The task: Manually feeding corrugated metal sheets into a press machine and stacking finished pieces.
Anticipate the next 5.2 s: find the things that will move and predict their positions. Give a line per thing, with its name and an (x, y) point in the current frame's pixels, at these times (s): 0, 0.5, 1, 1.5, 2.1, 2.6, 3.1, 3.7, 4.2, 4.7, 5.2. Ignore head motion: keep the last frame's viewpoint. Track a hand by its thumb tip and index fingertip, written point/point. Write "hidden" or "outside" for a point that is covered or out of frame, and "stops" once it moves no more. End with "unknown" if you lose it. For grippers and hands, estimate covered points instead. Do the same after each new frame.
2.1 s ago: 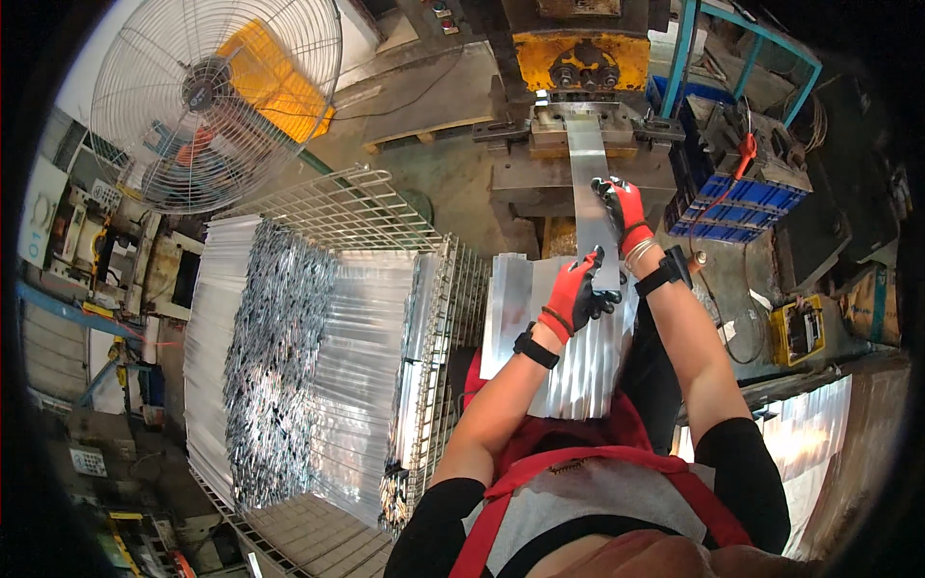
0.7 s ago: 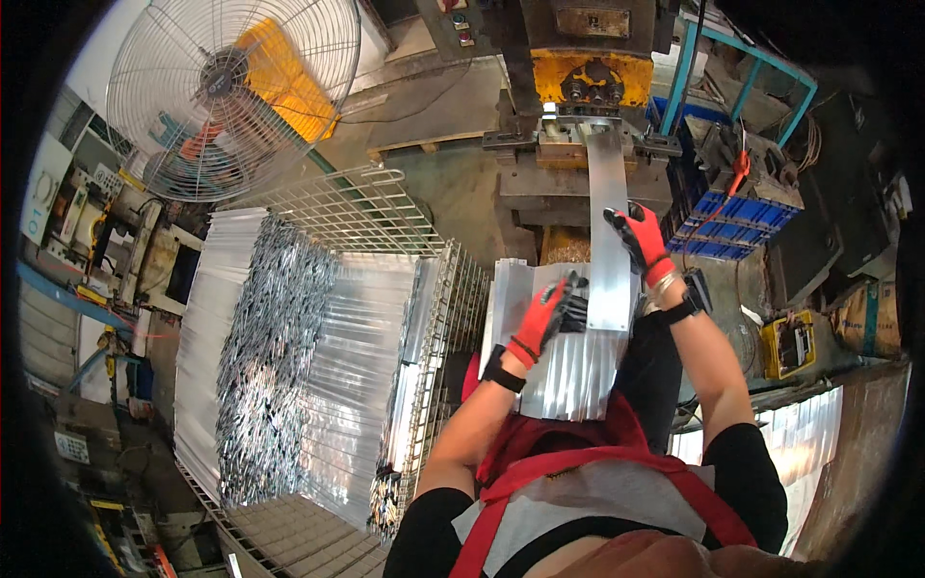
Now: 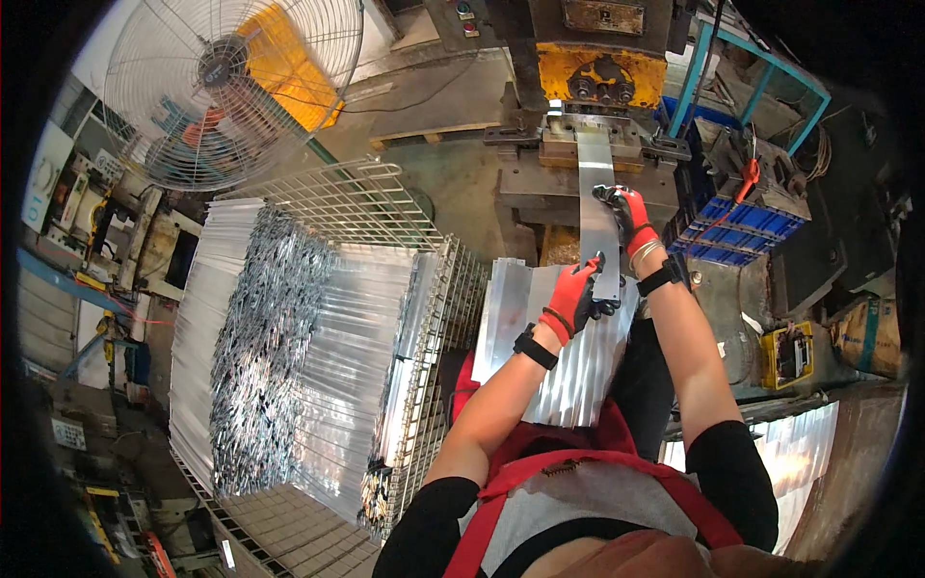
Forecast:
flat metal strip: (598, 214) (593, 220) (589, 289) (515, 327) hidden hidden hidden hidden hidden hidden hidden
bundle of metal strips: (503, 311) (503, 311) (503, 311) (503, 311) (503, 325) (505, 332) (548, 385) (504, 390) (414, 368) (422, 344) (430, 343)
left hand: (589, 259)/(603, 269) (591, 262)/(603, 269) (571, 345)/(580, 335) (538, 384)/(500, 374) (503, 391)/(471, 378) (488, 381)/(479, 378) (498, 457)/(494, 418) (441, 458)/(448, 432) (419, 414)/(407, 400) (408, 346)/(411, 341) (431, 345)/(419, 337)
right hand: (607, 192)/(600, 191) (610, 193)/(601, 195) (609, 279)/(596, 271) (588, 323)/(571, 318) (602, 336)/(585, 332) (583, 334)/(566, 329) (600, 299)/(589, 280) (561, 305)/(548, 286) (546, 300)/(529, 299) (591, 305)/(578, 304) (595, 306)/(580, 306)

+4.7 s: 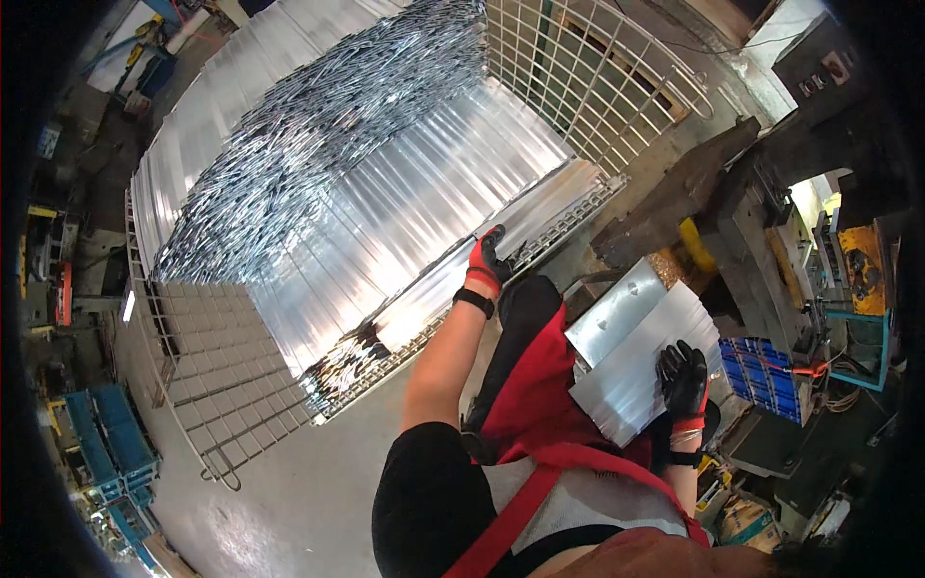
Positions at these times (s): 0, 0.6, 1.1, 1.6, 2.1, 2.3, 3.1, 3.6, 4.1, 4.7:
bundle of metal strips: hidden hidden hidden (492, 251) (498, 250) (502, 250) (535, 199) (637, 322) (627, 372) (665, 383)
left hand: (498, 233)/(501, 229) (511, 245)/(501, 226) (499, 245)/(492, 247) (506, 239)/(486, 231) (525, 241)/(506, 229) (528, 239)/(513, 225) (514, 222)/(508, 225) (570, 378)/(582, 351) (563, 414)/(579, 396) (560, 433)/(579, 425)
right hand: (702, 360)/(686, 343) (700, 361)/(684, 345) (697, 358)/(674, 342) (693, 357)/(672, 344) (694, 356)/(674, 346) (693, 356)/(673, 347) (676, 305)/(663, 291) (659, 319)/(642, 300) (642, 394)/(645, 361) (691, 388)/(680, 371)

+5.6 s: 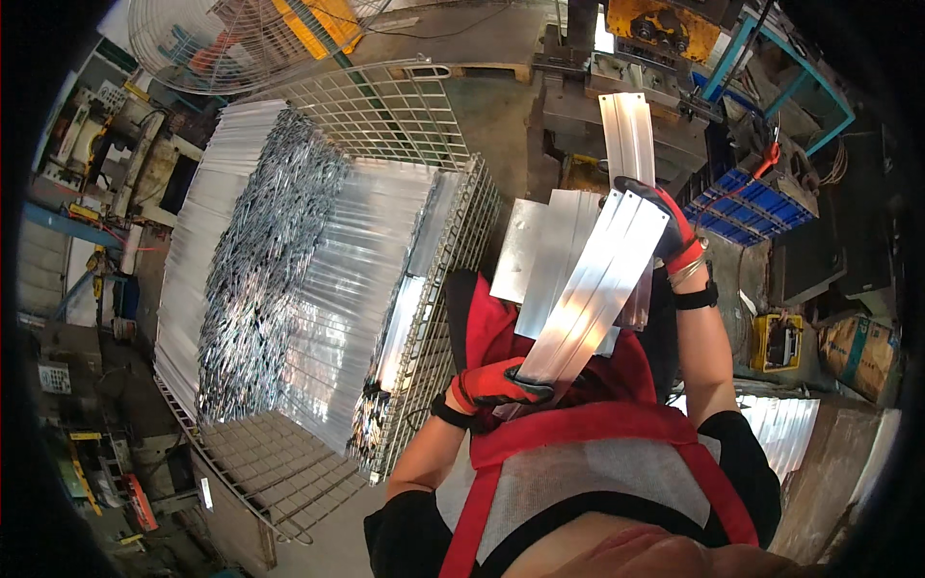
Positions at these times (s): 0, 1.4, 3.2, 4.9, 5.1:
bundle of metal strips: (604, 267) (556, 272) (615, 270) (592, 257) (573, 254)
left hand: (538, 397)/(557, 373) (488, 335)/(497, 317) (431, 267)/(416, 256) (468, 284)/(457, 268) (525, 325)/(527, 308)
right hand: (639, 200)/(620, 184) (630, 209)/(618, 197) (623, 228)/(612, 222) (612, 228)/(598, 221) (597, 223)/(585, 210)

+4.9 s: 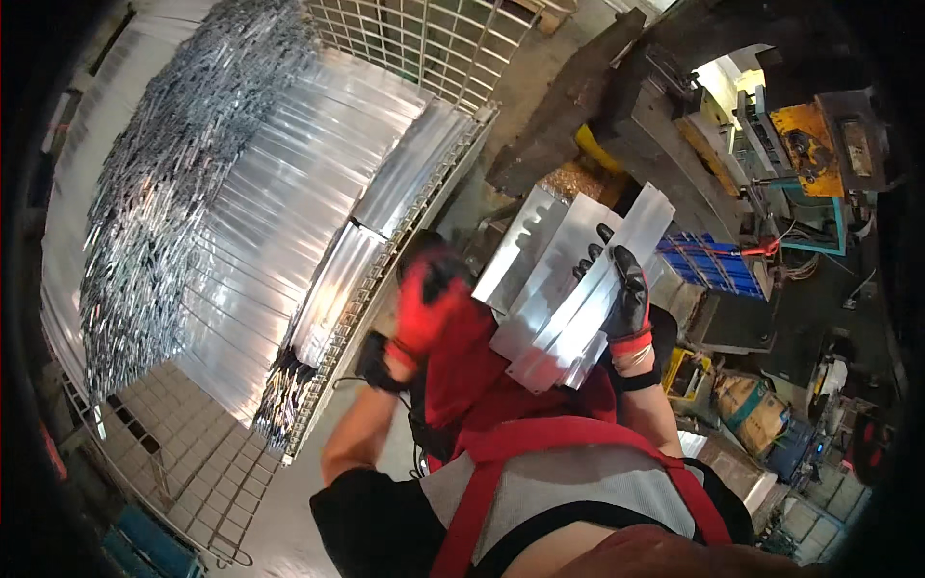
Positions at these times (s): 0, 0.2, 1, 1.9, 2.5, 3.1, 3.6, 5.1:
bundle of metal strips: (600, 289) (599, 295) (367, 240) (387, 214) (386, 215) (386, 215) hidden hidden
flat metal strip: hidden hidden hidden hidden hidden hidden (653, 266) (700, 211)
left hand: (459, 282)/(448, 254) (517, 353)/(520, 328) (364, 260)/(361, 246) (381, 215)/(374, 229) (377, 215)/(362, 205) (519, 333)/(491, 284) (589, 332)/(581, 314) (684, 244)/(680, 258)
right hand: (636, 272)/(619, 252) (635, 271)/(623, 245) (603, 285)/(564, 256) (611, 280)/(577, 262) (637, 293)/(597, 266) (673, 361)/(649, 329) (672, 303)/(659, 284) (703, 198)/(698, 208)

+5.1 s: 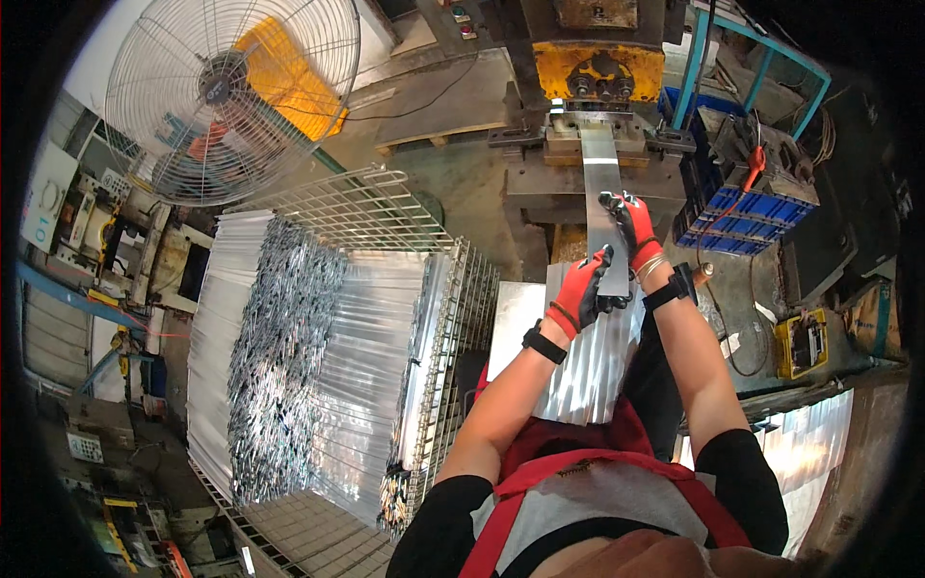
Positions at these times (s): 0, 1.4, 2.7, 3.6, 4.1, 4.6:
flat metal strip: (604, 210) (602, 224) (608, 218) (511, 324) stops
flat metal strip: hidden hidden hidden hidden (561, 344) (606, 282)
left hand: (599, 250)/(616, 260) (583, 271)/(611, 281) (595, 265)/(606, 267) (550, 372)/(522, 353) (557, 380)/(539, 363) (589, 326)/(592, 316)
right hand: (604, 196)/(610, 207) (611, 208)/(615, 217) (609, 209)/(604, 210) (624, 319)/(611, 315) (615, 323)/(601, 320) (614, 270)/(610, 273)

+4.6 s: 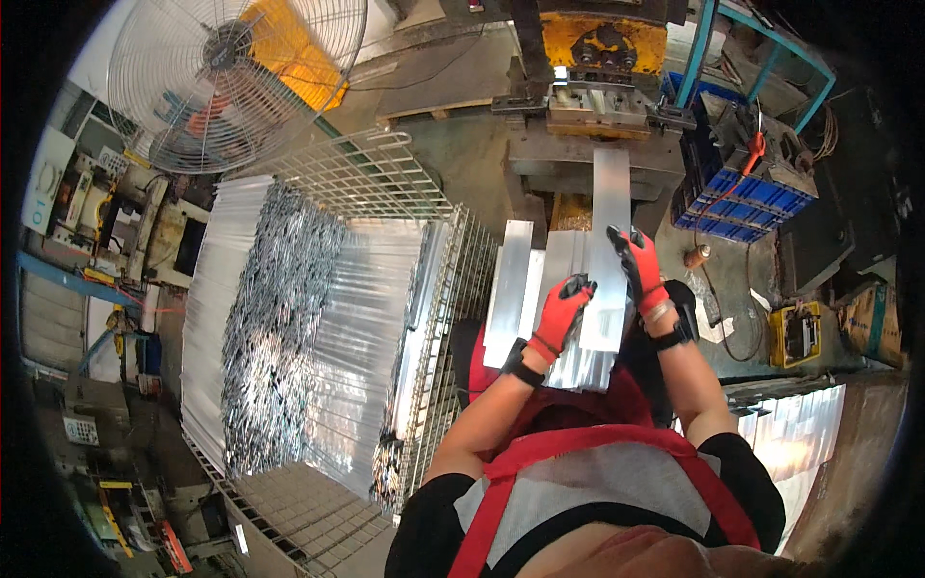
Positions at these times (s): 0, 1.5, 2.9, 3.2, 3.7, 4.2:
flat metal strip: (610, 249) (614, 182) (613, 179) (610, 179) (611, 179) (600, 263)
left hand: (592, 290)/(595, 282) (607, 218)/(620, 229) (602, 221)/(624, 236) (605, 222)/(623, 235) (607, 222)/(625, 233) (579, 328)/(592, 312)
right hand: (618, 238)/(614, 241) (615, 159)/(609, 161) (620, 172)/(623, 178) (621, 171)/(618, 174) (623, 175)/(619, 176) (631, 274)/(617, 266)

